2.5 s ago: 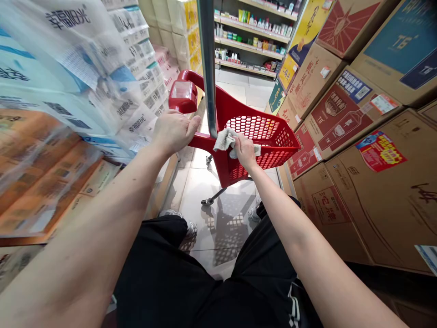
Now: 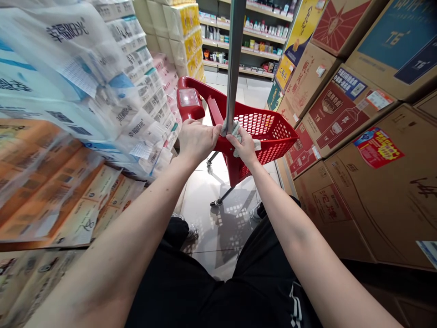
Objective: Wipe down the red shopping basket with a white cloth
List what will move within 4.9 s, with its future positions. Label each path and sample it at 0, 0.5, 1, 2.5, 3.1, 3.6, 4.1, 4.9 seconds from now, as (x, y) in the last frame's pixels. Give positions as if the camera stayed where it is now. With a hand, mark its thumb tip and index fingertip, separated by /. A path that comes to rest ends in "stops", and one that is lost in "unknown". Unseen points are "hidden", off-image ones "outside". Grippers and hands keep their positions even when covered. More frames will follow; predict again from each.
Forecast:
red shopping basket cart: (242, 134) (242, 134) (242, 133) (239, 132) (235, 131) (235, 128) (230, 126) (221, 125)
white cloth: (240, 138) (234, 144) (237, 143) (236, 143) (235, 133) (256, 135) (246, 132) (240, 129)
left hand: (220, 128)/(217, 140) (218, 125)/(213, 139) (223, 126)/(219, 138) (212, 123)/(212, 139) (219, 123)/(222, 138) (242, 137)/(236, 150) (232, 130)/(224, 143) (225, 130)/(220, 144)
right hand: (228, 135)/(231, 134) (238, 140)/(231, 140) (230, 135)/(234, 136) (232, 139)/(236, 137) (239, 128)/(241, 127) (257, 127)/(249, 130) (246, 132)/(246, 128) (245, 127)/(249, 117)

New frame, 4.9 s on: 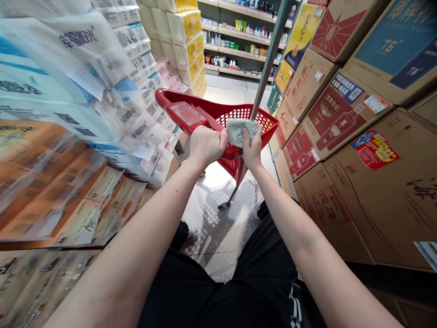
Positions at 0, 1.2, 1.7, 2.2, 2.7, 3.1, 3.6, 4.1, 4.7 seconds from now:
red shopping basket cart: (223, 128) (226, 128) (223, 127) (223, 131) (227, 132) (230, 131) (235, 131) stops
white cloth: (241, 131) (239, 134) (244, 134) (255, 136) (260, 119) (259, 128) (264, 130) (262, 133) (289, 78)
left hand: (226, 132)/(222, 146) (223, 124)/(223, 122) (218, 118)/(214, 122) (223, 121)/(224, 124) (225, 119)/(230, 125) (231, 119)/(235, 126) (236, 121)/(238, 127) (234, 121)/(237, 127) (238, 122)/(241, 126)
right hand: (246, 130)/(250, 120) (242, 132)/(242, 130) (251, 128)/(245, 136) (260, 126)/(251, 131) (267, 117)/(267, 110) (266, 124)/(268, 117) (269, 123)/(263, 123) (271, 134)/(270, 125) (304, 74)/(304, 60)

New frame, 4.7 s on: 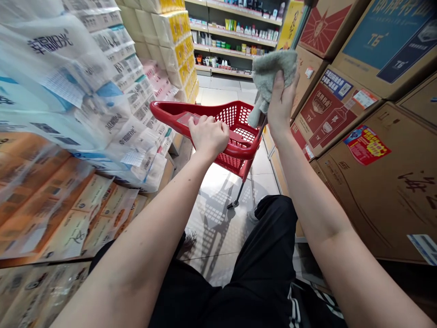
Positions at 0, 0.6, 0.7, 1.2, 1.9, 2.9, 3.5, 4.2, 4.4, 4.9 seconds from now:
white cloth: (272, 77) (253, 129) (253, 131) (254, 134) (251, 135) (250, 144) (244, 134) (246, 137) (248, 137) (259, 135)
left hand: (225, 124)/(229, 128) (221, 123)/(225, 128) (221, 122)/(225, 128) (221, 122)/(225, 126) (224, 121)/(226, 124) (224, 119)/(226, 123) (225, 119)/(228, 122) (224, 118)/(226, 122) (225, 119)/(226, 123) (235, 125)/(233, 126)
right hand: (285, 73)/(286, 58) (261, 129)/(260, 119) (260, 130)/(261, 119) (259, 139)/(260, 125) (245, 135)/(240, 136) (250, 145)/(247, 147) (236, 125)/(236, 135) (235, 151)/(240, 142) (242, 141)/(243, 144) (259, 131)/(253, 141)

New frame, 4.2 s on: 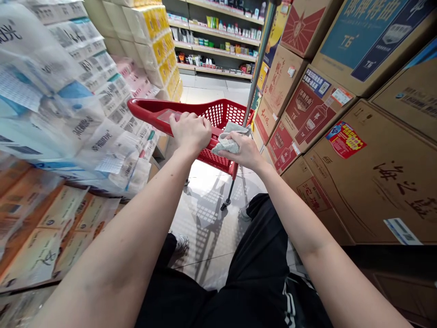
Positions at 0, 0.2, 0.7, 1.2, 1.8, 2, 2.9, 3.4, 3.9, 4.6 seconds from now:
red shopping basket cart: (210, 129) (210, 131) (213, 132) (211, 134) (207, 134) (204, 134) (196, 134) (197, 135) (198, 134) (201, 133)
white cloth: (230, 138) (233, 139) (244, 136) (246, 139) (243, 139) (238, 141) (232, 139) (229, 145) (223, 139) (221, 134)
left hand: (207, 120)/(210, 123) (208, 121)/(210, 125) (219, 126)/(218, 128) (216, 122)/(213, 131) (217, 123)/(216, 129) (212, 123)/(211, 130) (183, 122)/(180, 129) (187, 124)/(184, 133) (186, 124)/(183, 133) (189, 124)/(186, 133)
right hand: (220, 153)/(224, 143) (225, 143)/(228, 145) (242, 132)/(238, 142) (242, 146)/(240, 140) (234, 138)/(241, 143) (228, 141)/(236, 144) (219, 136)/(228, 141) (216, 125)/(226, 136) (216, 133)/(225, 136) (215, 128)/(222, 129)

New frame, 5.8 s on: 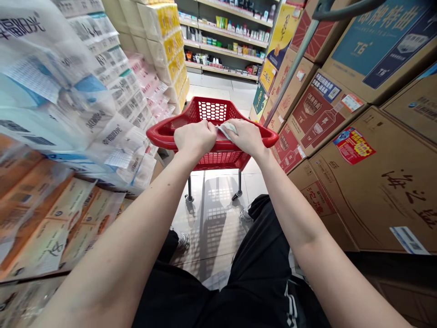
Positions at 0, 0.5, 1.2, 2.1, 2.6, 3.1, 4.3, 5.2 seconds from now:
red shopping basket cart: (214, 132) (216, 132) (216, 133) (218, 132) (220, 132) (220, 132) (226, 132) (226, 133)
white cloth: (229, 129) (228, 128) hidden (234, 129) (236, 124) (235, 128) hidden (253, 123)
left hand: (211, 122)/(206, 132) (215, 123)/(207, 130) (210, 130)/(199, 140) (209, 129)/(203, 137) (211, 128)/(206, 136) (214, 127)/(207, 137) (219, 126)/(211, 137) (224, 126)/(217, 137)

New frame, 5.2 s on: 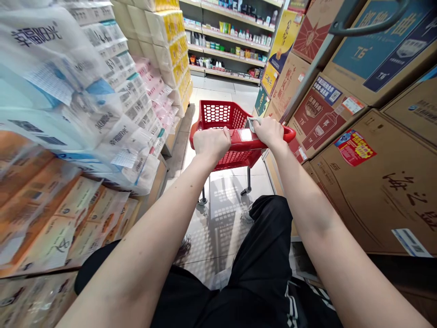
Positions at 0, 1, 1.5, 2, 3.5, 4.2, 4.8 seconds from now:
white cloth: (255, 125) (244, 135) (248, 136) (254, 131) (238, 131) (257, 125) (260, 126)
right hand: (253, 119)/(257, 123) (246, 139)/(243, 126) (256, 145)/(252, 130) (257, 129)/(255, 124) (234, 130)/(231, 132) (256, 123)/(254, 126) (260, 120)/(261, 125)

